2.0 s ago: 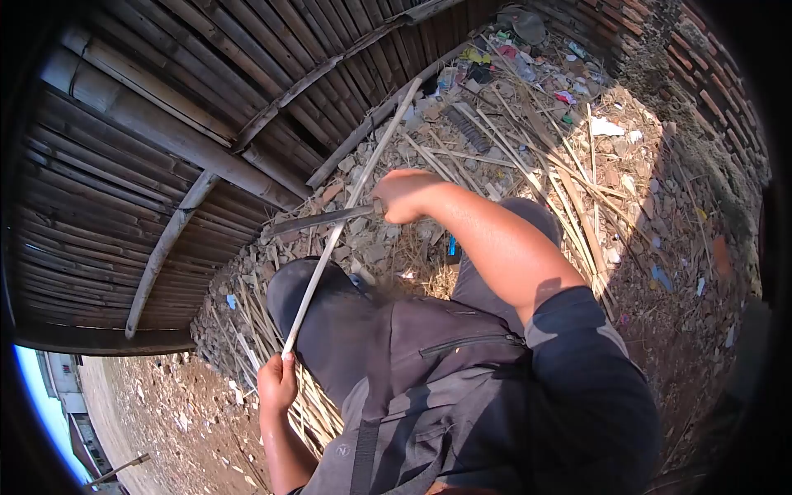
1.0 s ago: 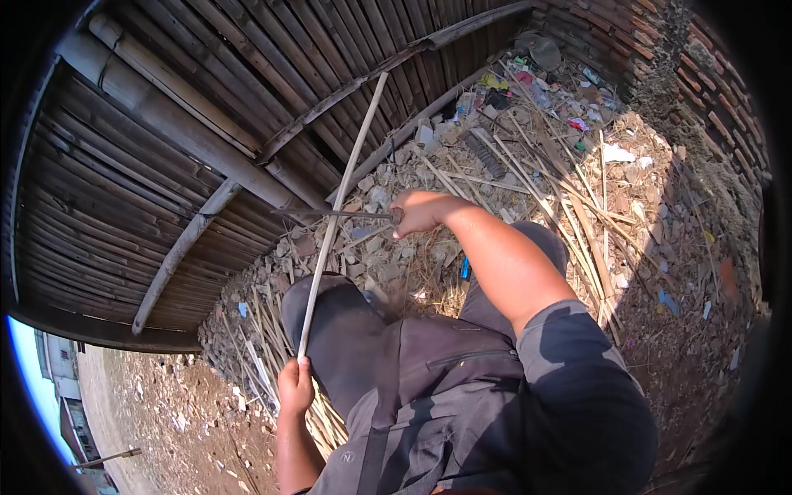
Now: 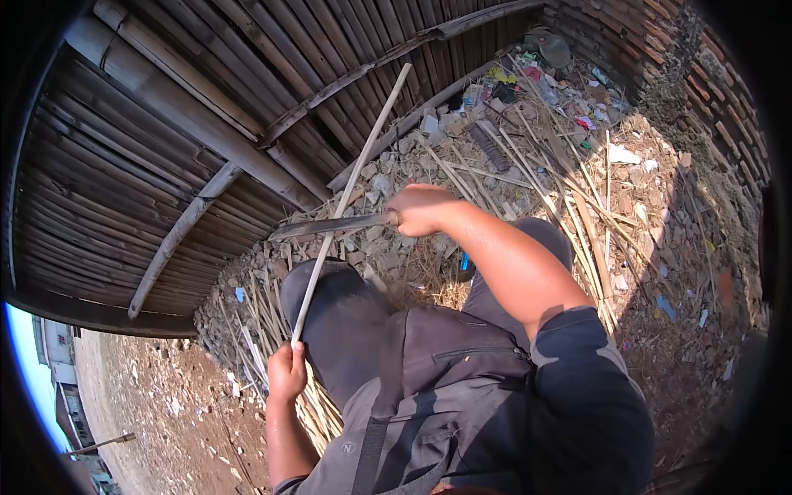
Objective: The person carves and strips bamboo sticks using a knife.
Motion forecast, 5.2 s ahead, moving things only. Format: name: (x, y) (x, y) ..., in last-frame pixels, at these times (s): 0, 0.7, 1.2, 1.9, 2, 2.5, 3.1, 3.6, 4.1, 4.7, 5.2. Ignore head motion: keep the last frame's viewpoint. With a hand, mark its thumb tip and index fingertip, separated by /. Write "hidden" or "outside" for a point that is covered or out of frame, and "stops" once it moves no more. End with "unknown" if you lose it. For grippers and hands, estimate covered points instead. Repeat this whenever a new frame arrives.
long dark knife: (346, 224) (344, 220) (340, 256) (337, 243) (357, 197) (373, 179) (390, 128) (356, 175) (343, 222) (352, 194) (430, 101)
thin bamboo strip: (342, 205) (356, 218) (342, 222) (350, 224) (338, 218) (328, 242) (339, 212) (336, 211) (349, 218) (342, 233) (265, 303)
left hand: (301, 342)/(297, 360) (299, 349)/(293, 366) (295, 353)/(288, 371) (295, 354)/(286, 371) (294, 354)/(287, 370) (281, 364)/(272, 378) (285, 349)/(281, 364) (291, 354)/(287, 368) (294, 349)/(288, 363) (290, 353)/(284, 367) (271, 423)/(275, 435)
right hand: (404, 230)/(397, 217) (401, 227)/(399, 214) (395, 248)/(394, 236) (398, 243)/(390, 232) (403, 221)/(402, 204) (423, 196)/(421, 184) (416, 182)/(427, 164) (405, 209)/(405, 198) (404, 234)/(397, 221) (409, 213)/(405, 205) (433, 151)/(449, 137)

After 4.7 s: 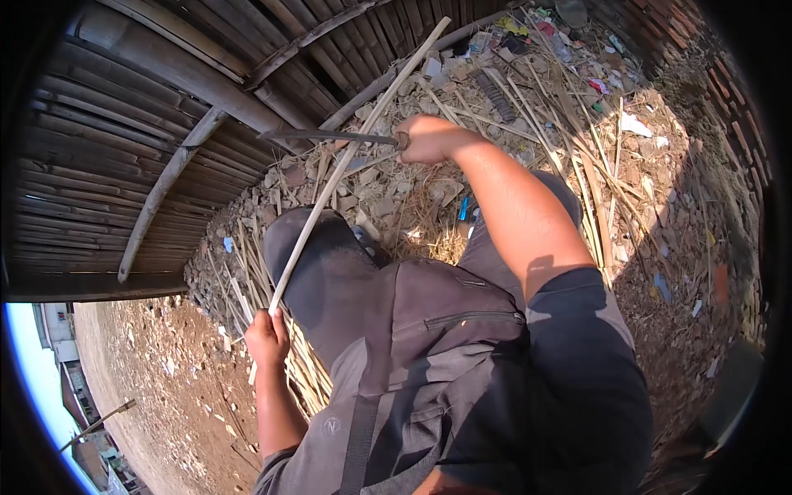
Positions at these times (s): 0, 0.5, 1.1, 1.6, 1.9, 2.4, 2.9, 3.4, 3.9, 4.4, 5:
long dark knife: (344, 136) (437, 42) (434, 8) outside outside (506, 10) (503, 28) (529, 80) hidden hidden hidden
thin bamboo strip: (334, 179) (252, 255) (260, 353) (251, 344) (251, 344) (251, 344) hidden hidden hidden hidden hidden
left hand: (276, 310)/(270, 326) (260, 383)/(264, 395) (311, 417)/(300, 421) (307, 389)/(295, 391) (316, 387)/(300, 388) (323, 380)/(303, 382) (325, 372)/(301, 381) (325, 370)/(302, 380) (311, 364)/(296, 370) (275, 287)/(270, 285) (283, 177)/(270, 161)
right hand: (407, 158)/(403, 150) (437, 94)/(455, 81) (419, 68)/(434, 75) (397, 33)/(413, 43) (420, 36)/(437, 44) (460, 41)/(472, 56) (474, 63)/(485, 81) (536, 128)/(541, 125) (565, 198)/(569, 196) (560, 236)/(563, 231) (556, 238)/(559, 234)

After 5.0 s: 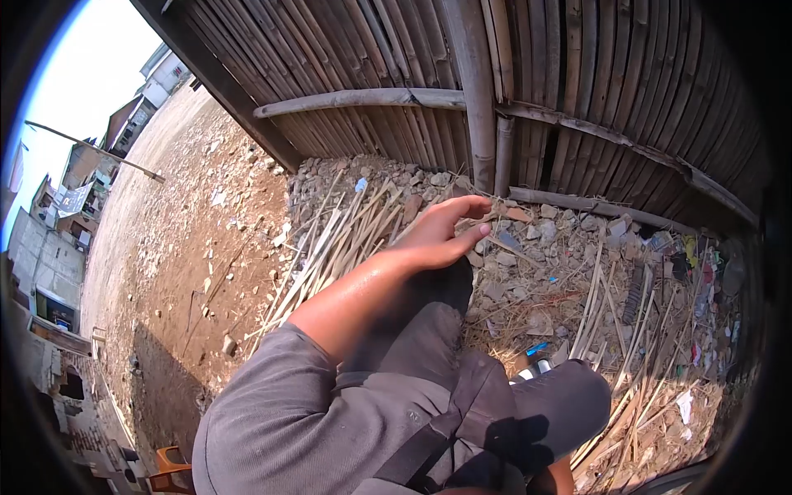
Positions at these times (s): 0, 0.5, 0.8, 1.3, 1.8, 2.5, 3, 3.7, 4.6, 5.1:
long dark knife: hidden hidden (724, 272) (694, 266) (610, 228) (574, 200) (636, 205) (674, 222) (577, 227) (576, 223)
wide pale bamboo strip: hidden (699, 372) (653, 262) (634, 247) (577, 221) (597, 208) (609, 212) (625, 246) (621, 228) (616, 232)
left hand: (488, 229)/(487, 203) (535, 274)/(545, 242) (538, 252)/(541, 200) (541, 249)/(537, 250) (525, 243)/(508, 230) (528, 245)/(516, 233) (519, 238)/(507, 225) (526, 249)/(527, 224) (527, 243)/(516, 224) (534, 243)/(522, 226)
right hand: (564, 428)/(569, 427) (684, 379)/(689, 384) (701, 253)/(699, 245) (676, 248)/(672, 244) (610, 272)/(628, 261) (586, 260)/(599, 249) (620, 255)/(634, 249) (635, 244)/(636, 239) (591, 281)/(605, 270) (586, 274)/(597, 268)

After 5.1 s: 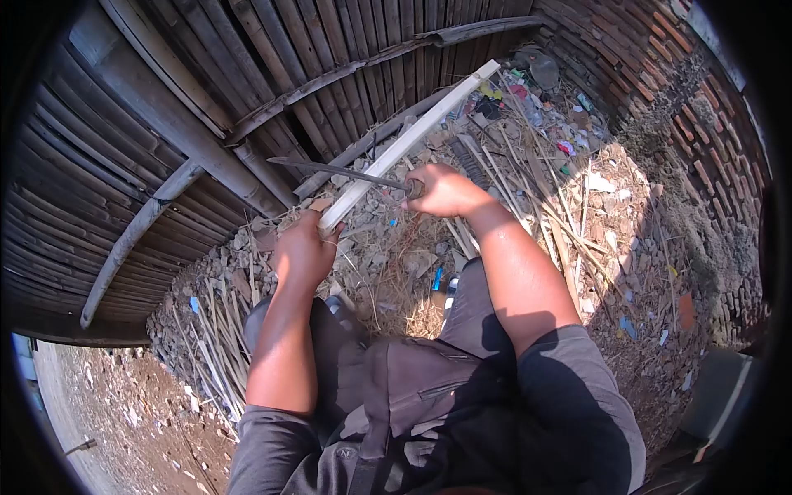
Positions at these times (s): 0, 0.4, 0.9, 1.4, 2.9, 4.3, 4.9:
long dark knife: (356, 176) (385, 128) (429, 106) (442, 93) (337, 215) (318, 264) (344, 213)
wide pale bamboo strip: (398, 147) (378, 141) (385, 151) (394, 147) (312, 271) (309, 274) (303, 279)
left hand: (337, 227)/(315, 224) (324, 235)/(305, 232) (332, 243)/(314, 242) (330, 242)/(310, 239) (262, 374)/(245, 385) (255, 379)/(243, 391) (250, 384)/(241, 400)
right hand: (404, 205)/(410, 190) (416, 174)/(422, 158) (434, 159)/(441, 146) (449, 149)/(457, 139) (400, 226)/(393, 214) (390, 248)/(377, 240) (389, 235)/(399, 213)

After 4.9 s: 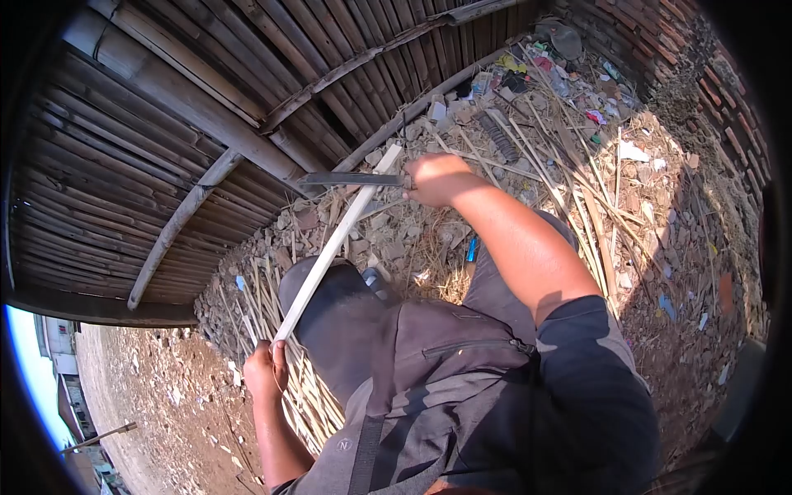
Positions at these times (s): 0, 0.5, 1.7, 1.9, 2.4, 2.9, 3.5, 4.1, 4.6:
long dark knife: (365, 179) (365, 177) (334, 232) (346, 190) (352, 165) (372, 164) (337, 218) (333, 248) (443, 93)
wide pale bamboo strip: (333, 244) (331, 245) (335, 241) (325, 248) (331, 240) (333, 239) (324, 240) (329, 229) (303, 242)
left hand: (279, 340)/(270, 356) (284, 344)/(275, 359) (290, 343)/(281, 356) (288, 351)/(279, 365) (289, 345)/(278, 362) (288, 346)/(276, 362) (296, 350)/(280, 359) (285, 353)/(282, 353) (278, 370)/(278, 371)
right hand: (407, 197)/(417, 178) (421, 181)/(413, 172) (398, 226)/(385, 220) (408, 198)/(401, 197) (404, 199)/(399, 175) (425, 177)/(420, 166) (404, 208)/(393, 204) (396, 227)/(383, 225) (446, 145)/(452, 144)

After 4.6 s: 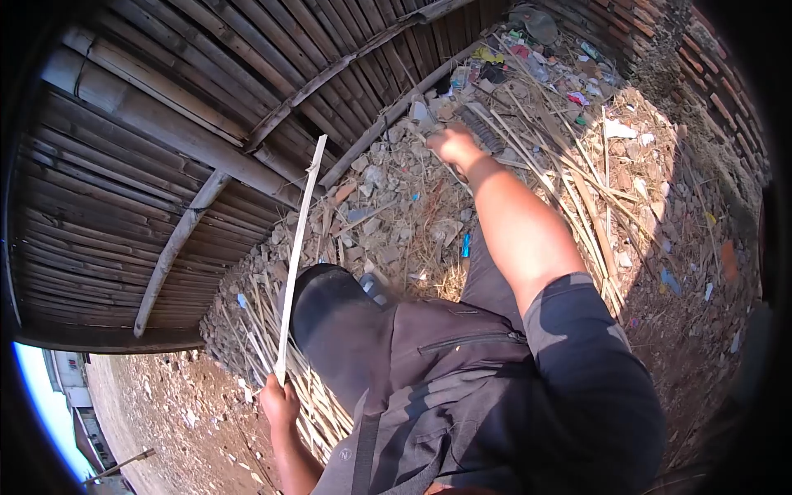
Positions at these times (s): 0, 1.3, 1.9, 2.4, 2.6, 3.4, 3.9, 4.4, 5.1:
long dark knife: (418, 93) (413, 97) (335, 178) (417, 81) (473, 39) (377, 88) (412, 47) (331, 173) (314, 260)
wide pale bamboo strip: (296, 255) (291, 268) (330, 238) (343, 90) (408, 9) (368, 53) (329, 74) (301, 126) (317, 245)
left hand: (284, 382)/(284, 384) (274, 396)/(271, 397) (218, 304)/(211, 299) (191, 166)/(151, 121) (359, 171)/(320, 137) (375, 205)/(371, 191) (336, 187)/(345, 201) (286, 244)/(294, 259) (301, 352)/(296, 369)
right hand: (426, 144)/(433, 142) (429, 140)/(432, 135) (396, 210)/(388, 195) (439, 131)/(441, 116) (453, 105)/(455, 102) (355, 146)/(352, 147) (404, 100)/(413, 103) (385, 184)/(388, 166) (377, 237)/(369, 228)

